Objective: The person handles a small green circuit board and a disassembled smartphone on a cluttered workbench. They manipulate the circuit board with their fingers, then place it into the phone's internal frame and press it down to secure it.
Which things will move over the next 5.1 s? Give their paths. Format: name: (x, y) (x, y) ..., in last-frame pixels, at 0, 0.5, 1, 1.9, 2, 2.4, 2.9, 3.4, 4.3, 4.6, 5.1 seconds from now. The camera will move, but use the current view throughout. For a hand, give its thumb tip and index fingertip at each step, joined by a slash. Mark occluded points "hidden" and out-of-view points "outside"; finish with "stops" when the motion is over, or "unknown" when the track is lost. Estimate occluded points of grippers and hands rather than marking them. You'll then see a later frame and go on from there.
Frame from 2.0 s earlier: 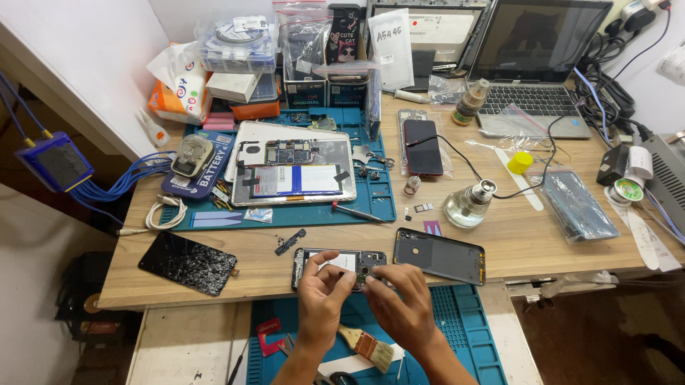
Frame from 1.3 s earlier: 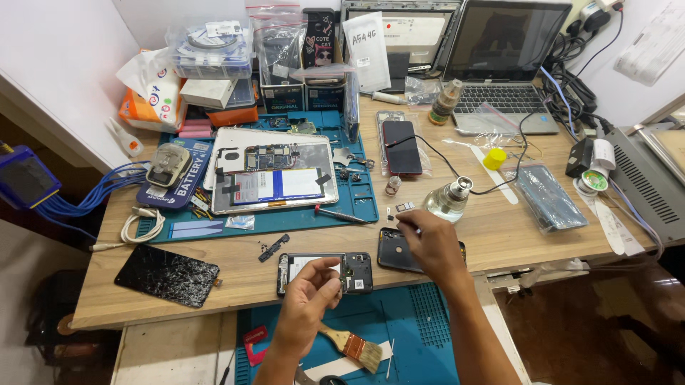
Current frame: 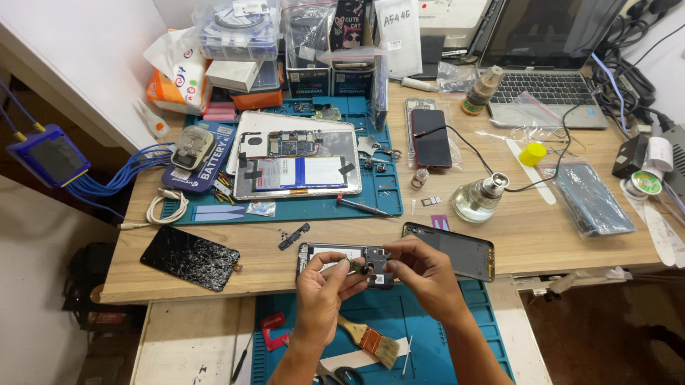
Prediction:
small green circuit board: (356, 266) (361, 268) (369, 276) (366, 276) (368, 277) (376, 294) (373, 294) (372, 302) stops
tiny black rubber piece: (387, 256) (392, 259) (396, 264) (398, 271) (397, 267) (385, 267) (376, 275) hidden hidden hidden hidden
left hand: (346, 263)/(345, 257) (356, 269)/(349, 250) (369, 285)/(366, 280) (364, 278)/(358, 259) (364, 278)/(357, 260) (371, 280)/(376, 278) (371, 279)/(375, 280) (369, 281)/(375, 277) (373, 282)/(383, 281) (375, 283)/(380, 285) (373, 289)/(382, 282)
right hand: (389, 264)/(384, 249) (397, 264)/(392, 253) (401, 271)/(396, 257) (402, 274)/(400, 259) (401, 271)/(399, 256) (387, 272)/(388, 254) (381, 281)/(380, 261) (381, 286)/(376, 276) (382, 285)/(379, 282) (396, 276)/(395, 271) (394, 280)/(393, 275)

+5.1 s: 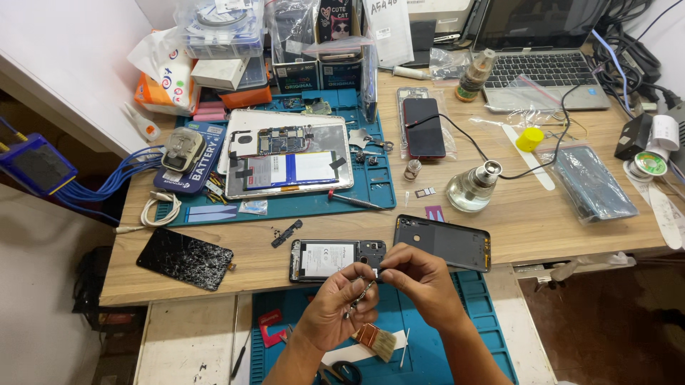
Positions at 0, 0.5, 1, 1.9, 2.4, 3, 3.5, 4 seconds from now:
small green circuit board: (360, 296) (366, 281) stops
left hand: (363, 283)/(372, 276) (364, 275)/(362, 266) (364, 275)/(361, 267) (357, 270)/(355, 265) (363, 274)/(360, 265) (350, 267)/(347, 259) stops
right hand: (383, 274)/(382, 270) (381, 272)/(381, 269) (379, 264)/(379, 272) (368, 275)/(372, 282) (370, 276)/(373, 278) (381, 268)/(362, 267) (375, 274)/(359, 272) (379, 270)/(357, 269)

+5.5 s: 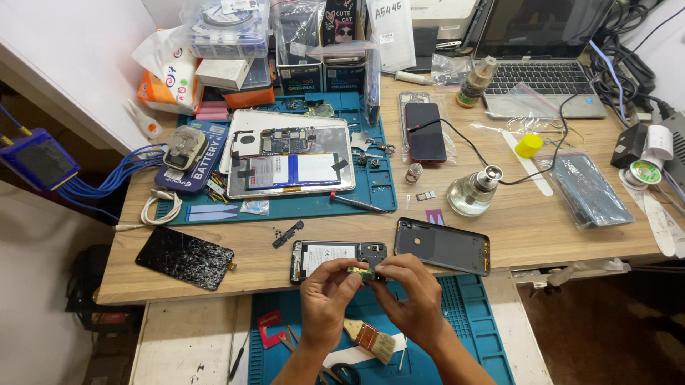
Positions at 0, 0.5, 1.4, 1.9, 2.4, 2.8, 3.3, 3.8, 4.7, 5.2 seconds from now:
small green circuit board: (364, 273) (360, 271) (364, 274) (367, 276) (363, 276) (355, 274) (359, 275) (422, 240) (385, 285) (382, 288)
opened smartphone frame with white battery: (339, 262) (339, 262) (339, 262) (339, 262) (339, 262) (339, 262) (339, 262) (339, 262) (366, 284) (381, 285)
left hand: (358, 278)/(357, 263) (360, 277)/(359, 262) (363, 280)/(362, 263) (362, 277)/(362, 266) (356, 271)/(355, 267) (356, 271)/(351, 264) (369, 278)/(361, 257) (349, 303)/(354, 237) (341, 302)/(383, 250) (362, 318)/(403, 222)
right hand: (370, 281)/(378, 270) (371, 281)/(369, 276) (370, 281)/(372, 275) (377, 276)/(378, 255) (374, 274)/(372, 259) (390, 260)/(374, 252) (375, 281)/(372, 273) (435, 249)/(434, 235) (399, 286)/(395, 278) (396, 287)/(391, 272)

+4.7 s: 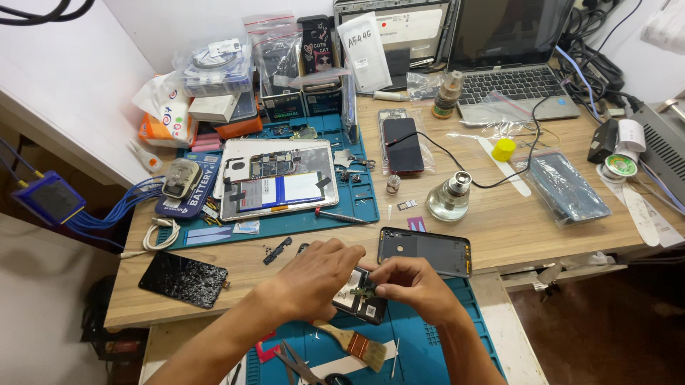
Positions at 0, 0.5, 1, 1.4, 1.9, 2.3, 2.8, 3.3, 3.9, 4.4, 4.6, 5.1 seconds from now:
small green circuit board: (363, 290) (361, 293) (345, 284) (360, 268) (350, 267) (350, 270) (348, 272) stops
opened smartphone frame with white battery: (348, 291) (358, 289) (340, 271) (335, 310) (340, 317) (342, 320) stops
left hand: (325, 309)/(361, 257) (342, 323)/(369, 229) (324, 257)/(327, 241) (331, 289)/(337, 273) (340, 298)/(346, 285) (343, 300)/(350, 284) stops
right hand: (376, 289)/(372, 282) (374, 291)/(369, 277) (359, 287)/(356, 275) (373, 272)/(366, 261) (365, 272)/(361, 267) (362, 273)/(358, 272) (361, 272)/(357, 272) stops

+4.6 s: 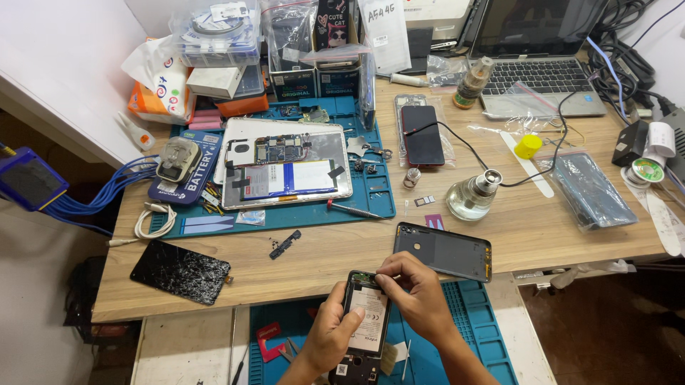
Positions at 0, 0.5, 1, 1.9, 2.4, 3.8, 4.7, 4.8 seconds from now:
left hand: (365, 307)/(371, 290) (365, 307)/(370, 290) (361, 305)/(368, 285) (359, 307)/(362, 281) (363, 307)/(365, 281) (363, 309)/(357, 284) (363, 309)/(358, 275) (359, 308)/(355, 274)
right hand: (379, 276)/(378, 280) (378, 277)/(378, 281) (389, 270)/(377, 266) (378, 281)/(377, 283) (380, 279)/(378, 284) (377, 277)/(378, 280) (381, 278)/(376, 269) (385, 274)/(376, 265)

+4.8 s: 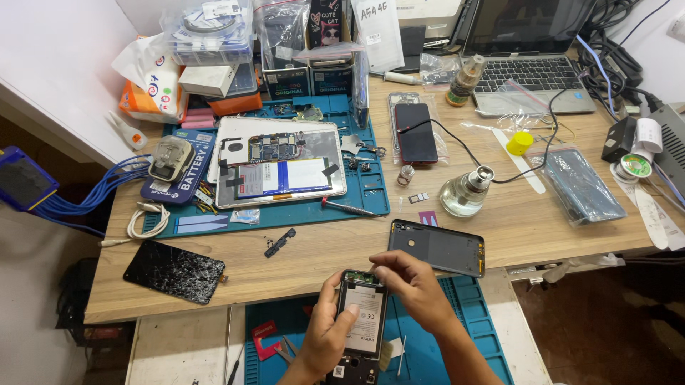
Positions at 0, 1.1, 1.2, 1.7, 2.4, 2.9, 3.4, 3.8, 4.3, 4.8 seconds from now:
small green circuit board: (360, 277) (353, 273) (354, 275) (357, 275) (364, 284) (330, 263) (325, 277) (324, 287) stops
opened smartphone frame with white battery: (358, 326) (352, 324) (353, 325) (354, 326) (362, 332) (356, 307) (365, 299) stops
left hand: (353, 305)/(350, 271) (348, 302)/(341, 269) (350, 304)/(342, 270) (351, 303)/(344, 269) (363, 311)/(359, 276) (338, 295)/(320, 271) (309, 283)/(326, 274) (317, 284)/(326, 292) (321, 288)/(328, 286) (322, 289)/(328, 287)
right hand: (379, 270)/(370, 261) (378, 275)/(371, 269) (378, 275)/(373, 271) (379, 275)/(371, 269) (373, 277)/(378, 286) (358, 296)/(354, 264) (370, 304)/(361, 269) stops

